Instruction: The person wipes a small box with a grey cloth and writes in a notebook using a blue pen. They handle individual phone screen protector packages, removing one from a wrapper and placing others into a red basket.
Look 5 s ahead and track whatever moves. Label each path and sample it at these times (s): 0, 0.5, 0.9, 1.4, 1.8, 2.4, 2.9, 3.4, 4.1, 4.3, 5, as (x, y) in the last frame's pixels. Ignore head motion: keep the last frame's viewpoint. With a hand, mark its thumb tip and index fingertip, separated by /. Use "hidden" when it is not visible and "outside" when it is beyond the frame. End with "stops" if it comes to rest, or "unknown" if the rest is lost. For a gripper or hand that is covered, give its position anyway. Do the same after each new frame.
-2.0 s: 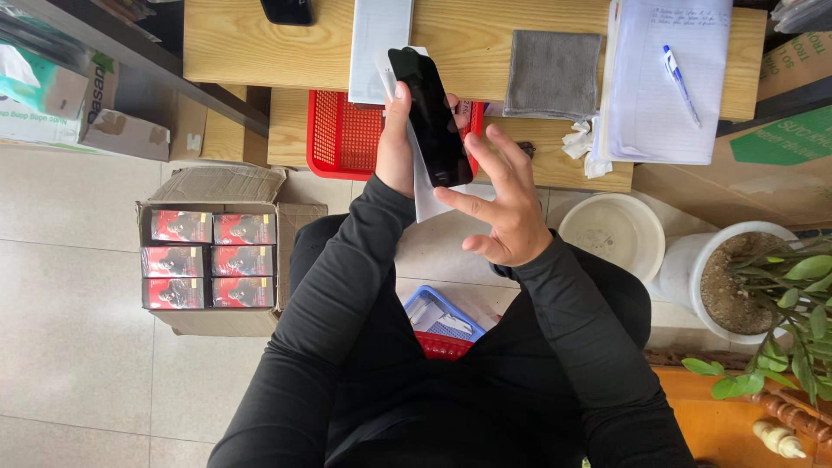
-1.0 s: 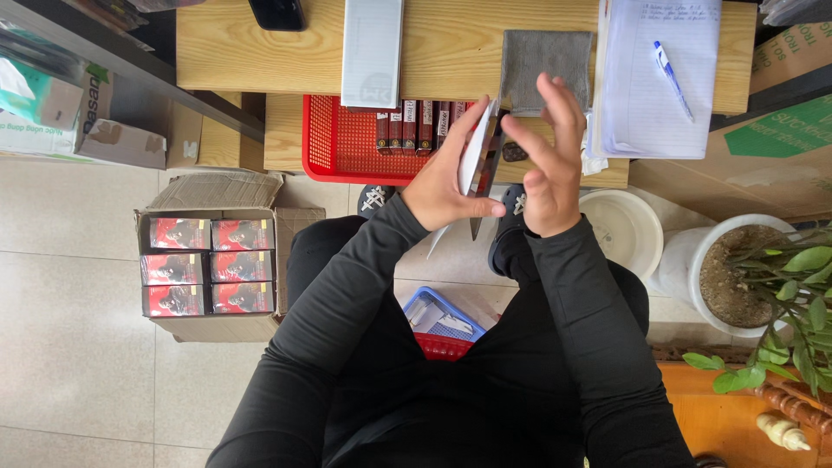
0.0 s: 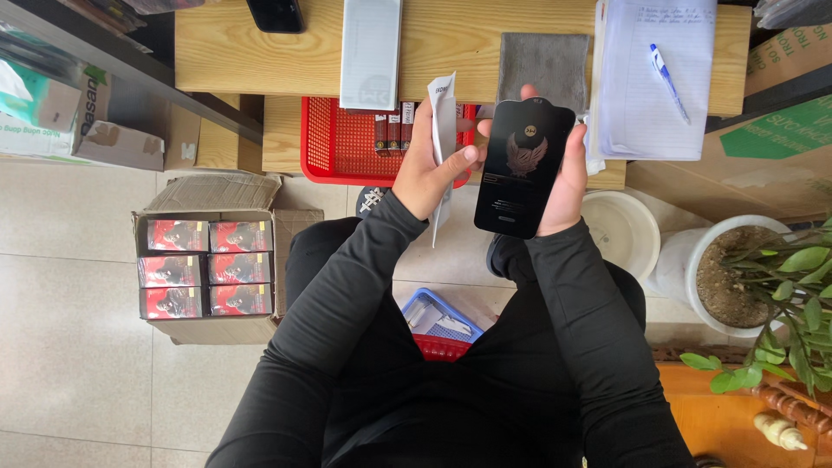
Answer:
black glass screen protector: (523, 168) (523, 170) (519, 167) (520, 167) (520, 168) (520, 169) (516, 165) (515, 165) (481, 150) (475, 154) (478, 159)
white paper sleeve: (443, 149) (445, 154) (443, 152) (445, 152) (444, 152) (443, 152) (439, 154) (438, 155) (451, 184) (435, 206) (436, 210)
left hand: (477, 154)/(450, 94) (478, 153)/(445, 95) (479, 150)/(446, 97) (478, 150)/(456, 101) (478, 150)/(459, 103) (475, 144)/(444, 96) (472, 141)/(437, 100) (473, 140)/(437, 99) (480, 164)/(490, 126) (439, 130)/(503, 145) (435, 142)/(483, 142)
right hand: (582, 134)/(524, 97) (585, 136)/(523, 102) (582, 129)/(520, 98) (580, 129)/(516, 103) (580, 132)/(518, 106) (581, 135)/(517, 101) (576, 134)/(518, 99) (572, 128)/(517, 96) (539, 132)/(529, 94) (561, 131)/(543, 94) (520, 157)/(499, 132)

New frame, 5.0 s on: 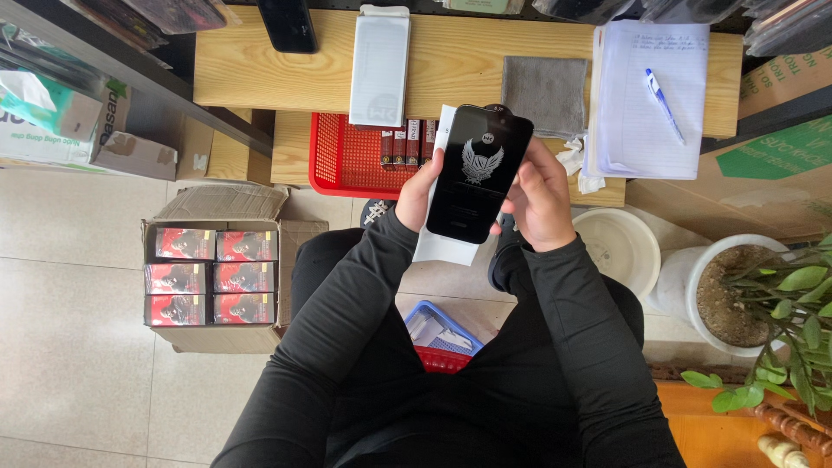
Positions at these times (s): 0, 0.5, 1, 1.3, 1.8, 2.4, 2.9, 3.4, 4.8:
black glass screen protector: (480, 173) (477, 172) (498, 192) (514, 205) (541, 191) (532, 196) (586, 170) (561, 180) (485, 156)
white paper sleeve: (439, 221) (436, 227) (450, 247) (464, 255) (472, 187) (468, 207) (461, 241) (475, 258) (470, 219)
left hand: (439, 156)/(485, 157) (440, 147)/(505, 162) (471, 171)/(523, 186) (501, 179)/(532, 196) (472, 177)/(477, 169) (475, 159)/(476, 167) (501, 226)/(507, 223) (510, 246)/(521, 242) (492, 183)/(490, 186)
right hand: (520, 171)/(500, 147) (521, 166)/(499, 177) (576, 161)/(536, 113) (597, 158)/(529, 115) (582, 132)/(555, 113) (576, 143)/(535, 116) (682, 125)/(613, 91) (637, 128)/(567, 97) (507, 162)/(496, 147)

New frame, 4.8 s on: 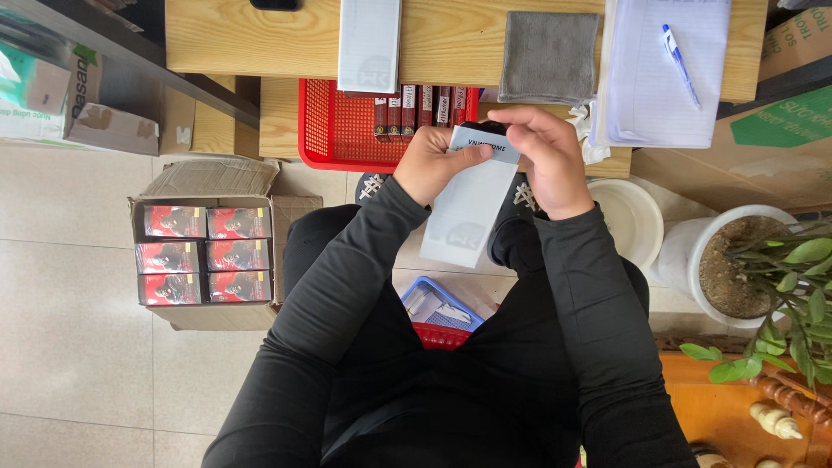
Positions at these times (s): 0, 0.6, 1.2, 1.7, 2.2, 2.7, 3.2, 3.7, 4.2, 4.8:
white paper sleeve: (469, 195) (480, 168) (465, 170) (448, 127) (482, 126) (513, 160) (509, 175) (366, 38) (373, 13) hidden
stack of white sleeved screen protectors: (369, 39) (369, 39) (369, 39) (369, 39) (369, 39) (369, 39) (369, 39) (369, 39) (372, 17) (364, 11)
left hand: (494, 156)/(492, 159) (493, 161)/(488, 145) (483, 139)/(474, 130) (373, 72)/(387, 66) (459, 122)/(452, 132) (507, 160)/(482, 162) (515, 180)/(495, 167) (375, 52)/(341, 36) (416, 72)/(359, 16) (394, 62)/(341, 0)
right hand: (510, 132)/(499, 116) (505, 139)/(514, 109) (478, 154)/(513, 88) (443, 185)/(435, 181) (449, 164)/(449, 175) (570, 92)/(554, 133) (534, 102)/(559, 148) (556, 89)/(541, 130) (506, 117)/(501, 138) (493, 124)/(498, 146)

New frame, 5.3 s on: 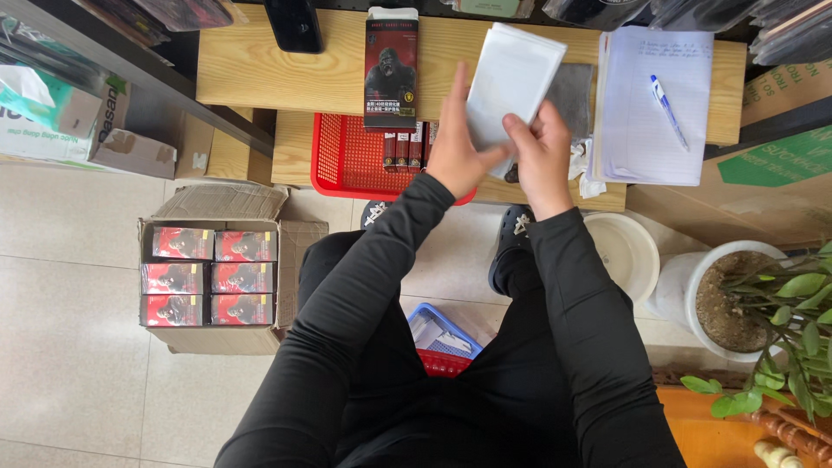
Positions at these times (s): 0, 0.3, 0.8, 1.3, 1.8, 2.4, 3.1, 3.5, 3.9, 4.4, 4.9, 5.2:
stack of white sleeved screen protectors: (512, 94) (492, 78) (481, 81) (485, 132) (510, 126) (514, 121) (514, 117) (509, 121) (510, 119) (518, 111) (493, 80) (484, 72)
left hand: (510, 150)/(460, 70) (470, 95)/(467, 67) (472, 109)/(454, 65) (480, 145)/(486, 114) (482, 149)/(488, 122) (473, 143)/(482, 117) (461, 134)/(467, 122) (478, 139)/(474, 123) (482, 130)/(481, 123) (468, 113)/(475, 111) (471, 105)/(472, 84) (470, 95)/(462, 57)
right hand: (509, 122)/(514, 108) (495, 106)/(500, 98) (489, 107)/(491, 92) (505, 144)/(502, 132) (524, 140)/(533, 136) (544, 127)/(547, 121) (554, 122)/(550, 120) (536, 128)/(531, 123) (533, 126)/(531, 121) (535, 124)/(533, 117) (493, 101)/(500, 84) (492, 97)/(497, 81)

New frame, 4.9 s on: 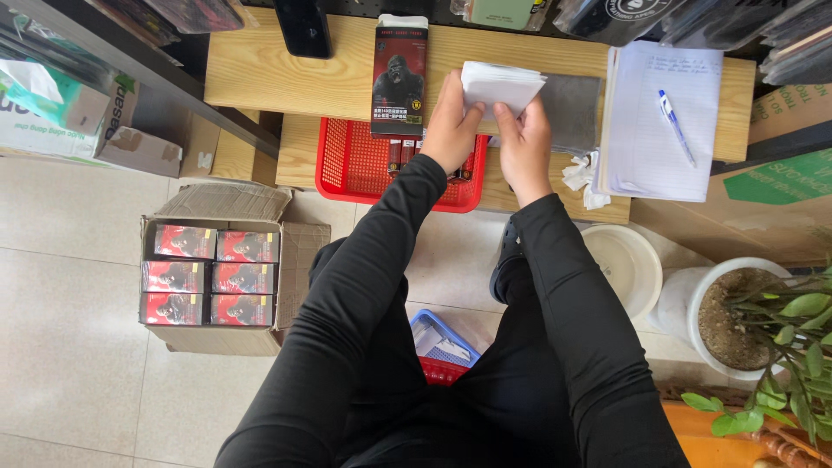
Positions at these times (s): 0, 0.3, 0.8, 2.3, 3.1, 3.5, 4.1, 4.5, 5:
stack of white sleeved screen protectors: (502, 90) (494, 81) (493, 80) (535, 129) (646, 112) (560, 136) (577, 122) (571, 126) (612, 103)
red and black gorilla box: (399, 78) (399, 78) (399, 78) (453, 107) (474, 148) (471, 161) (481, 157) (474, 143) (485, 206)
left hand: (478, 113)/(480, 92) (477, 103)/(470, 64) (489, 107)/(462, 57) (431, 156)/(419, 139) (451, 174)/(467, 132) (452, 188)/(474, 157) (457, 184)/(471, 146) (445, 170)/(454, 139) (480, 210)/(488, 176)
right hand: (500, 110)/(508, 93) (499, 106)/(504, 89) (494, 110)/(499, 96) (518, 149)/(513, 140) (618, 153)/(612, 113) (538, 167)/(518, 169) (553, 148)/(548, 144) (530, 165)/(532, 140) (597, 136)/(594, 113)

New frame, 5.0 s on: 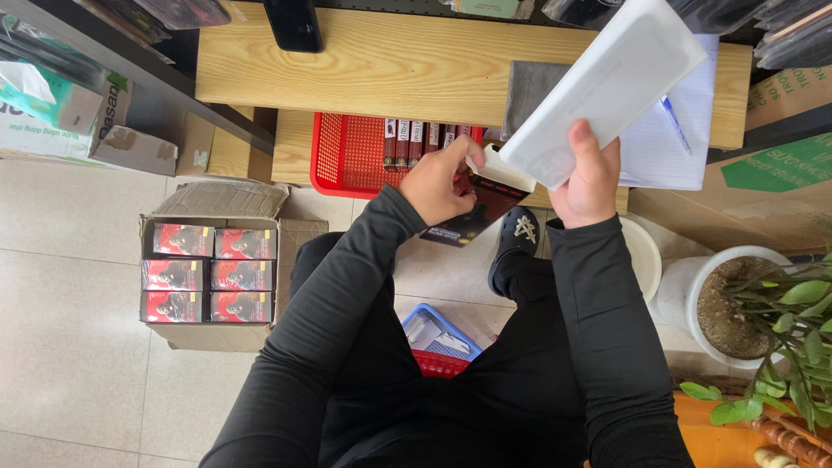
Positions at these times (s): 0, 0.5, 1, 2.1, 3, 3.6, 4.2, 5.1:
stack of white sleeved screen protectors: (602, 91) (579, 109) (532, 145) hidden hidden hidden hidden hidden
red and black gorilla box: (478, 199) (481, 197) (480, 178) (475, 195) (470, 208) (464, 197) (424, 156) (440, 137)
grey cloth: (533, 91) (533, 91) (533, 91) (533, 91) (533, 91) (533, 91) (533, 91) (413, 198)
left hand: (473, 203)/(480, 168) (475, 192)/(477, 151) (470, 183)/(483, 139) (467, 155)/(464, 139) (477, 147)/(490, 141) (479, 149)/(472, 135) (408, 130)/(454, 112) (414, 122)/(452, 123)
right hand: (586, 125)/(584, 102) (541, 148)/(560, 118) (490, 174)/(520, 118) (521, 147)/(516, 142) (518, 149)/(508, 155) (481, 155)/(492, 139) (559, 111)/(551, 136) (418, 248)/(414, 179)

